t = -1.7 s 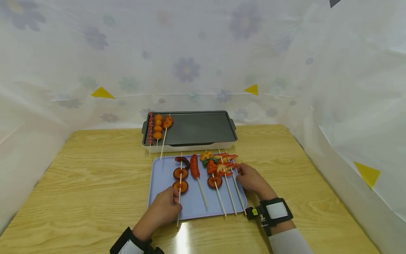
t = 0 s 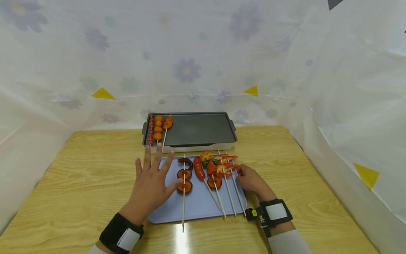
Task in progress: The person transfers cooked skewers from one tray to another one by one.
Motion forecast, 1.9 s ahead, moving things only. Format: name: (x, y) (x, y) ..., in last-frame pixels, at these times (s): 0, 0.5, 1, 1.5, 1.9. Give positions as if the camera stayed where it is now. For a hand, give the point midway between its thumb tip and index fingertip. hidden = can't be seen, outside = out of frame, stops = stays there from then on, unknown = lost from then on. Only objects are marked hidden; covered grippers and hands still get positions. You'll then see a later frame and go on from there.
left hand: (179, 166) (177, 148) (169, 137) (164, 141) unknown

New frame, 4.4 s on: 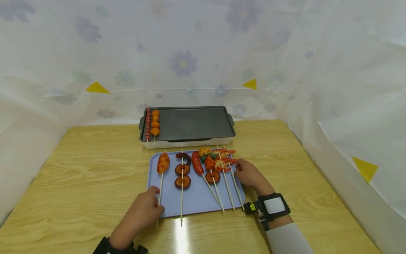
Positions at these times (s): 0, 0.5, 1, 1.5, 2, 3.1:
chicken wing skewer: (163, 165) (170, 168) stops
left hand: (162, 200) (169, 203) (174, 204) (168, 177) (164, 137) unknown

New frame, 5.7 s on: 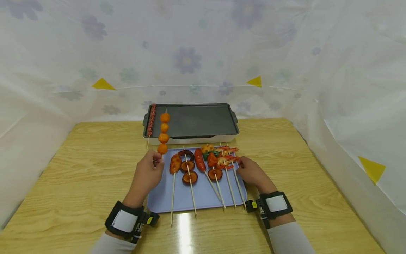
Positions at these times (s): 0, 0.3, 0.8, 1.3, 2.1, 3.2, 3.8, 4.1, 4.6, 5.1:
orange meatball skewer: (164, 133) (169, 145) (165, 158) (166, 169) stops
skewer of small red meat pieces: (152, 121) (152, 121) (152, 121) (152, 121) (152, 121) (152, 121) (152, 121) (151, 121) (151, 118) (149, 112)
left hand: (164, 161) (165, 172) (162, 185) (163, 196) (160, 179) (156, 127) (149, 141) (146, 145) (147, 144) (148, 141)

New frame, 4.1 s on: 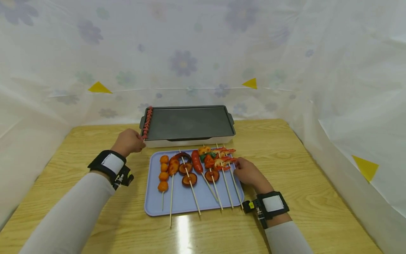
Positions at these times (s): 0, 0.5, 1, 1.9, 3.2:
skewer of small red meat pieces: (147, 123) (148, 120) (145, 114) (145, 131) hidden
left hand: (143, 147) (144, 147) (144, 143) (144, 167) unknown

